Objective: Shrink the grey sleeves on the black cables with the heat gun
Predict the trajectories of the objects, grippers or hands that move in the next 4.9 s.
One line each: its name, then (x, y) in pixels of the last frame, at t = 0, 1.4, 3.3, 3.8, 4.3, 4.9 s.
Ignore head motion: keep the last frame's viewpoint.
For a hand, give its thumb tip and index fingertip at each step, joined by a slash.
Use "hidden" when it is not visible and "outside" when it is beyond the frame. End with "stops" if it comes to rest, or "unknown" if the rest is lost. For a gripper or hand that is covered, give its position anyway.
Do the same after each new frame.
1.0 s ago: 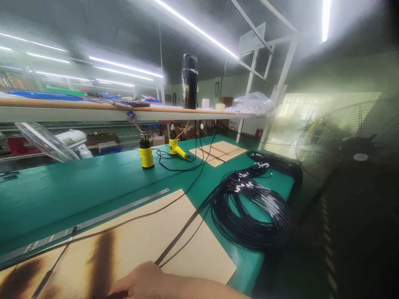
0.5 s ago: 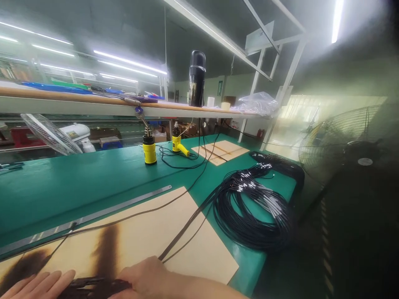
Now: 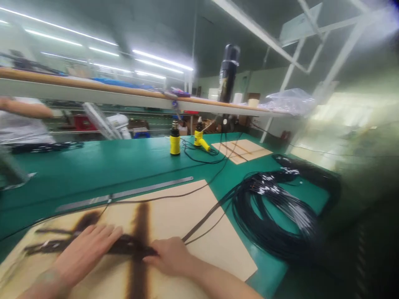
left hand: (106, 235)/(124, 233) outside outside unknown
right hand: (144, 263)/(153, 255) (153, 284)/(155, 267) unknown

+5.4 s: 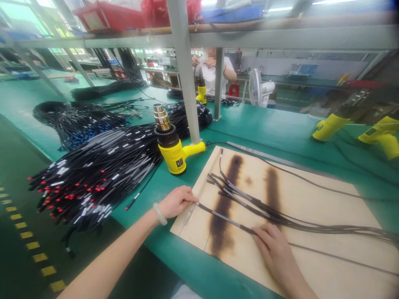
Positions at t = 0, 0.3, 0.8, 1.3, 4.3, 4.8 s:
black cable with grey sleeve: (228, 220) (234, 222) (249, 230) (250, 226) (247, 224) (247, 224)
right hand: (256, 237)/(251, 231) (261, 238)/(257, 233) (279, 246)/(273, 239) (285, 235)/(281, 227) (296, 220)/(289, 218) (281, 218)/(281, 217)

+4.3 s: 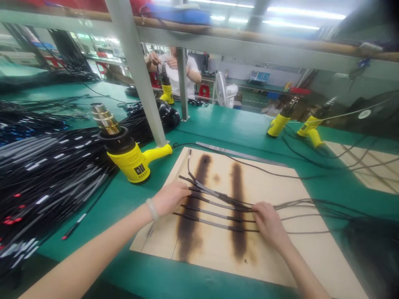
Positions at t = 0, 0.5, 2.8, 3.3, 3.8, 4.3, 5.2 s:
right hand: (256, 212)/(251, 211) (245, 212)/(245, 211) (231, 205)/(231, 205) (233, 200)/(231, 201) (237, 205)/(236, 207) (232, 206)/(231, 207) (227, 204)/(224, 206)

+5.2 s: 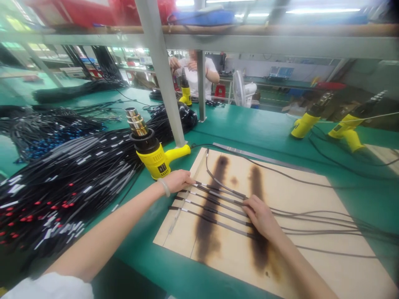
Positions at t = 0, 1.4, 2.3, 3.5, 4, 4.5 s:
black cable with grey sleeve: (229, 190) (229, 190) (229, 190) (229, 190) (229, 190) (237, 186)
left hand: (192, 183)/(196, 187) (201, 181)/(204, 185) (194, 177)/(198, 181) (193, 176)/(199, 180) unknown
right hand: (246, 206)/(243, 208) (253, 202)/(252, 203) (251, 200)/(250, 202) (250, 199)/(249, 202) (258, 202)/(257, 205) (251, 193)/(250, 193)

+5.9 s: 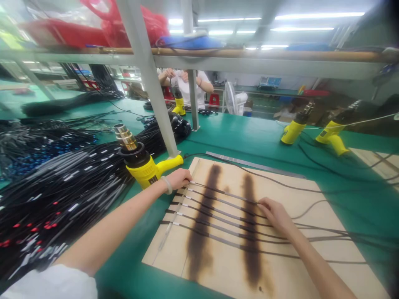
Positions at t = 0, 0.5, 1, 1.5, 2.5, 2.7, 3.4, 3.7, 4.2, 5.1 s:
black cable with grey sleeve: (236, 196) (233, 198) (232, 198) (232, 198) (228, 200) (222, 198) (220, 200) (215, 201) (213, 200) (219, 203)
left hand: (188, 181)/(192, 183) (189, 180)/(193, 182) (189, 182)/(192, 188) (188, 182)/(195, 183) (181, 181)/(185, 176) (181, 182)/(186, 175) stops
right hand: (260, 205)/(260, 209) (256, 206)/(256, 210) (251, 203)/(252, 207) (251, 203)/(251, 203) (238, 201)/(238, 200) (228, 198)/(228, 198) (226, 199)/(227, 201) (218, 200)/(220, 200) (206, 195)/(206, 193) (191, 198)/(192, 200)

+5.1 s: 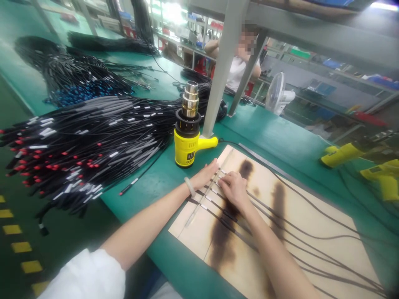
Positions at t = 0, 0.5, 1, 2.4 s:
right hand: (221, 182)/(220, 184) (216, 191)/(218, 192) (241, 207)/(238, 209) (231, 225)/(227, 226)

